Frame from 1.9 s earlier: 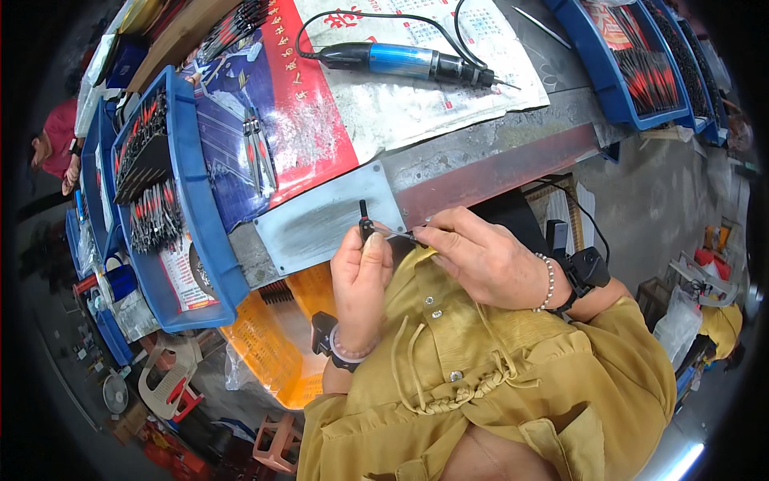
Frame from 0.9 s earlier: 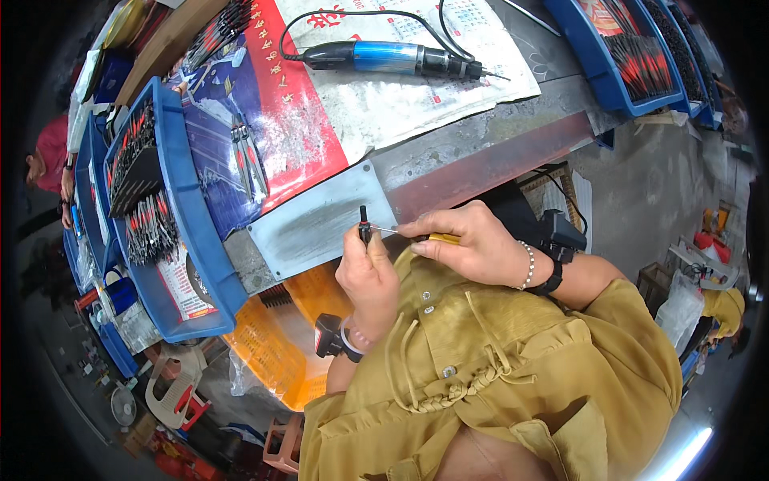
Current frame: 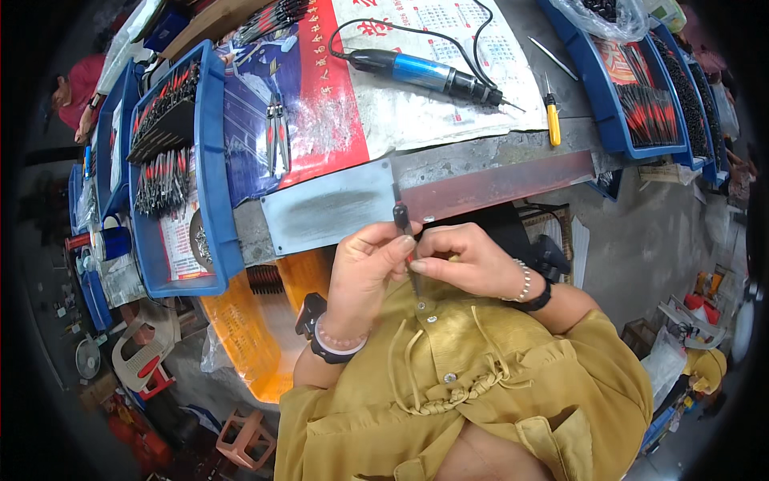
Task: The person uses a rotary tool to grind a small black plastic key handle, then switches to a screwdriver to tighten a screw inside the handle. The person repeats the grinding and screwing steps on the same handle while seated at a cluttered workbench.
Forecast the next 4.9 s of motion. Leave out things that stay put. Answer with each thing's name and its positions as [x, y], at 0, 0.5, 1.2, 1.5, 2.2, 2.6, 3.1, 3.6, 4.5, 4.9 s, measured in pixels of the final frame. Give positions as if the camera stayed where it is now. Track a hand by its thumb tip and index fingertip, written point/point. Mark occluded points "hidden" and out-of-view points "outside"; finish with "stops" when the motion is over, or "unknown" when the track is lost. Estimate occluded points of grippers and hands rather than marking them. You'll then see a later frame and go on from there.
grey and red drawing compass with black head: [407, 244] [397, 236] [396, 253] [394, 248] [387, 256] [384, 242] [382, 253] [364, 250] [374, 284] [385, 276]
left hand: [405, 239]/[412, 228] [390, 247]/[394, 238] [389, 266]/[394, 259] [384, 262]/[388, 258] [377, 270]/[384, 258] [375, 253]/[378, 239] [369, 265]/[372, 251] [344, 251]/[383, 250] [370, 283]/[389, 285] [371, 265]/[397, 281]
right hand: [422, 267]/[428, 263] [391, 269]/[410, 279] [384, 292]/[409, 301] [382, 287]/[407, 296] [378, 293]/[403, 303] [370, 274]/[383, 285] [368, 288]/[382, 298] [368, 276]/[378, 287] [382, 250]/[375, 258] [390, 237]/[378, 255]

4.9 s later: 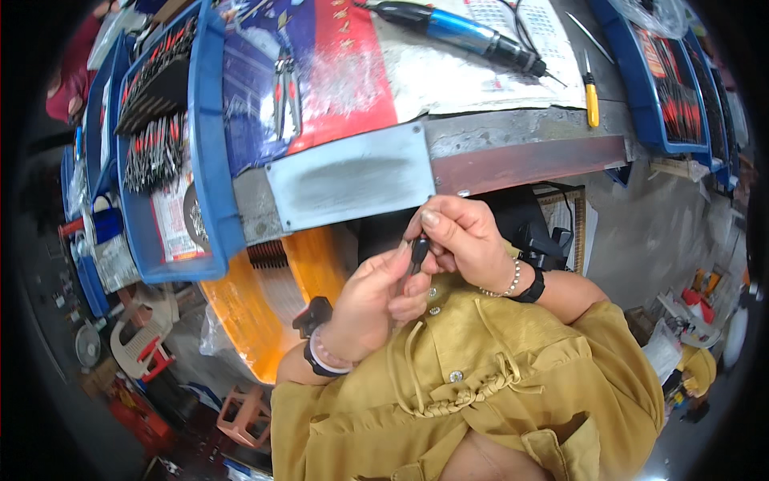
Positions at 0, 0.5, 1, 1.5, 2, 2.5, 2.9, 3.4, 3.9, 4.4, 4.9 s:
grey and red drawing compass with black head: [417, 259] [437, 229] [438, 218] [416, 221] [383, 244] [276, 320] [311, 283] [326, 272] [325, 270] hidden hidden
left hand: [400, 245]/[429, 264] [418, 201]/[455, 220] [409, 184]/[454, 206] [383, 184]/[430, 193] [357, 217]/[405, 213] [281, 317]/[287, 308] [314, 283]/[307, 282] [323, 269]/[322, 268] [323, 269]/[320, 267] [287, 301]/[286, 298] [320, 274]/[317, 272]
right hand: [426, 214]/[409, 234] [447, 164]/[420, 184] [437, 142]/[409, 171] [397, 135]/[373, 170] [404, 156]/[386, 178] [347, 262]/[333, 245] [376, 178]/[372, 170] [382, 177]/[377, 173] [379, 177]/[374, 173] [371, 185]/[365, 184] [374, 193]/[366, 192]

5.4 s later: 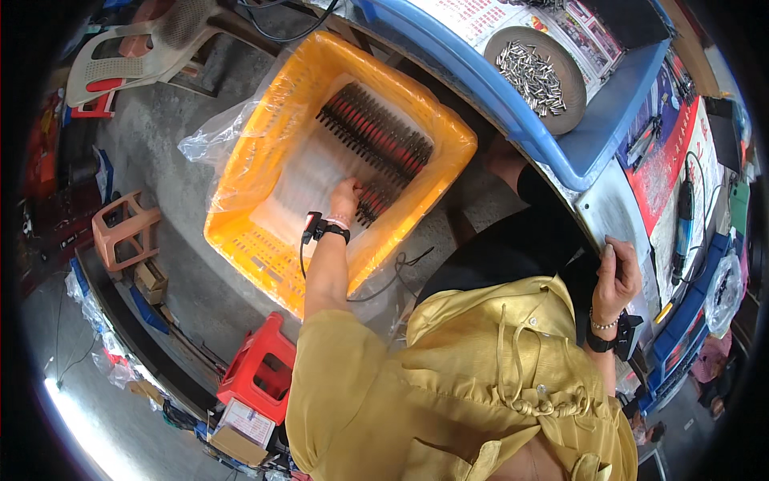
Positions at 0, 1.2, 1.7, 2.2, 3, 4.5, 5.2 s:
grey and red drawing compass with black head: [642, 138] [642, 138] [657, 199] [610, 313] [610, 274] [591, 256] [594, 259]
yellow-handled screwdriver: [664, 311] [664, 311] [662, 296] [646, 310] [637, 323] [624, 314] [629, 308]
left hand: [359, 190]/[359, 186] [621, 111]/[621, 88] [657, 197]/[658, 192] [632, 306]/[615, 320] [620, 291]/[621, 285] [602, 265]/[601, 255] [602, 275]/[602, 271]
right hand: [608, 248]/[607, 242] [649, 319]/[654, 313] [657, 300]/[661, 303] [645, 311]/[640, 295] [624, 339]/[644, 320] [614, 315]/[623, 299] [610, 327]/[627, 308]

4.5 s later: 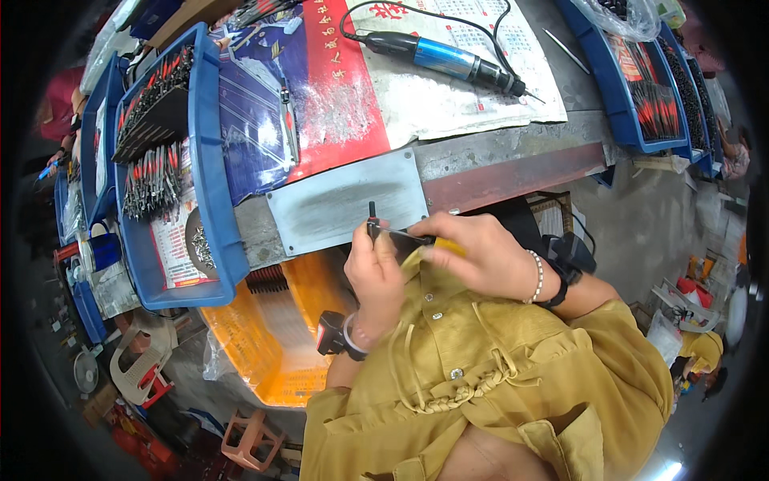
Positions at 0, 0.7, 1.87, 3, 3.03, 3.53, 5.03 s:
grey and red drawing compass with black head: [374, 231] [366, 238] [374, 235] [411, 239] [410, 239] [413, 253] [387, 236]
yellow-handled screwdriver: [435, 243] [416, 244] [452, 231] [572, 98] stops
left hand: [382, 229]/[379, 219] [378, 244]/[384, 234] [384, 238]/[389, 226] [405, 257]/[406, 244] [406, 257]/[407, 244] [404, 268]/[409, 255] [377, 237]/[396, 233]
right hand: [431, 252]/[422, 232] [444, 264]/[424, 240] [450, 239]/[439, 214] [401, 277]/[424, 289] [402, 280]/[425, 290] [402, 291]/[423, 300] [585, 120]/[596, 101]

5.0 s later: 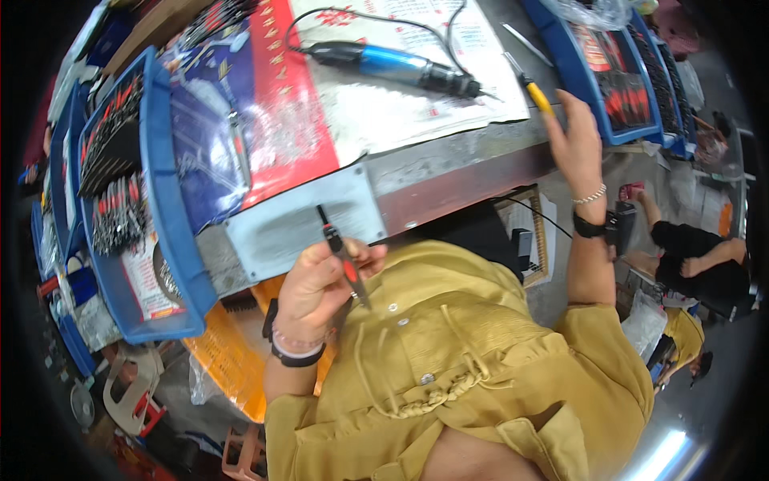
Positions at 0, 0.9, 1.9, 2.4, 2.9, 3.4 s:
grey and red drawing compass with black head: [344, 257] [349, 240] [348, 243] [349, 243] [339, 247] [339, 248]
yellow-handled screwdriver: [533, 91] [432, 232] [413, 244] [412, 254] [397, 256] [404, 262]
left hand: [332, 262]/[353, 252] [355, 247]/[371, 236] [353, 248]/[352, 244] [354, 247]/[351, 240] [350, 253]/[362, 245] [351, 255]/[359, 249]
right hand: [549, 115]/[560, 94] [439, 242]/[425, 205] [412, 254]/[395, 239] [407, 265]/[393, 246] [426, 282]/[401, 250] [420, 269]/[398, 245]

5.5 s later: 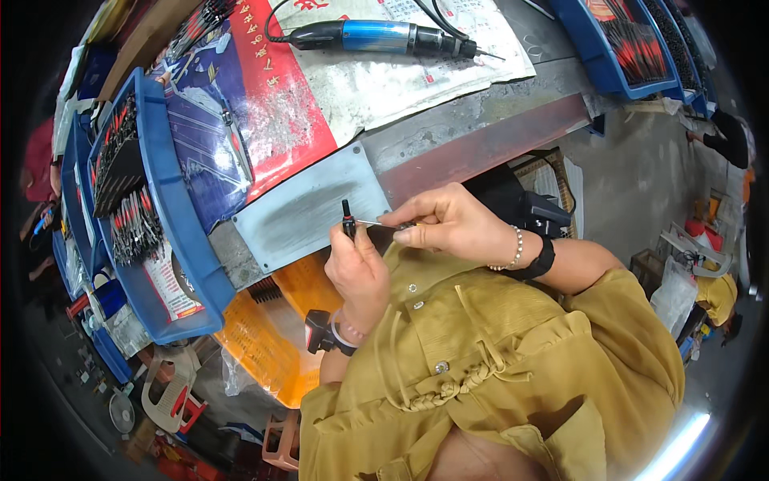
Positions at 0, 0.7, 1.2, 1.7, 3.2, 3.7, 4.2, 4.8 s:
grey and red drawing compass with black head: [348, 227] [391, 229] [397, 244] [390, 245] [373, 241] [370, 303] [378, 282] [372, 282]
yellow-handled screwdriver: [404, 226] [531, 54] stops
left hand: [359, 227]/[358, 226] [394, 236]/[396, 223] [395, 259]/[394, 244] [387, 265]/[392, 247] [380, 263]/[382, 245] [357, 259]/[401, 280] [360, 257]/[391, 277] [356, 253]/[388, 266]
right hand: [397, 238]/[382, 224] [488, 138]/[490, 126] [398, 284]/[424, 282] [388, 290]/[418, 294] [388, 219]/[379, 214] [383, 237]/[374, 256] [376, 229]/[374, 247] [368, 225]/[367, 244]

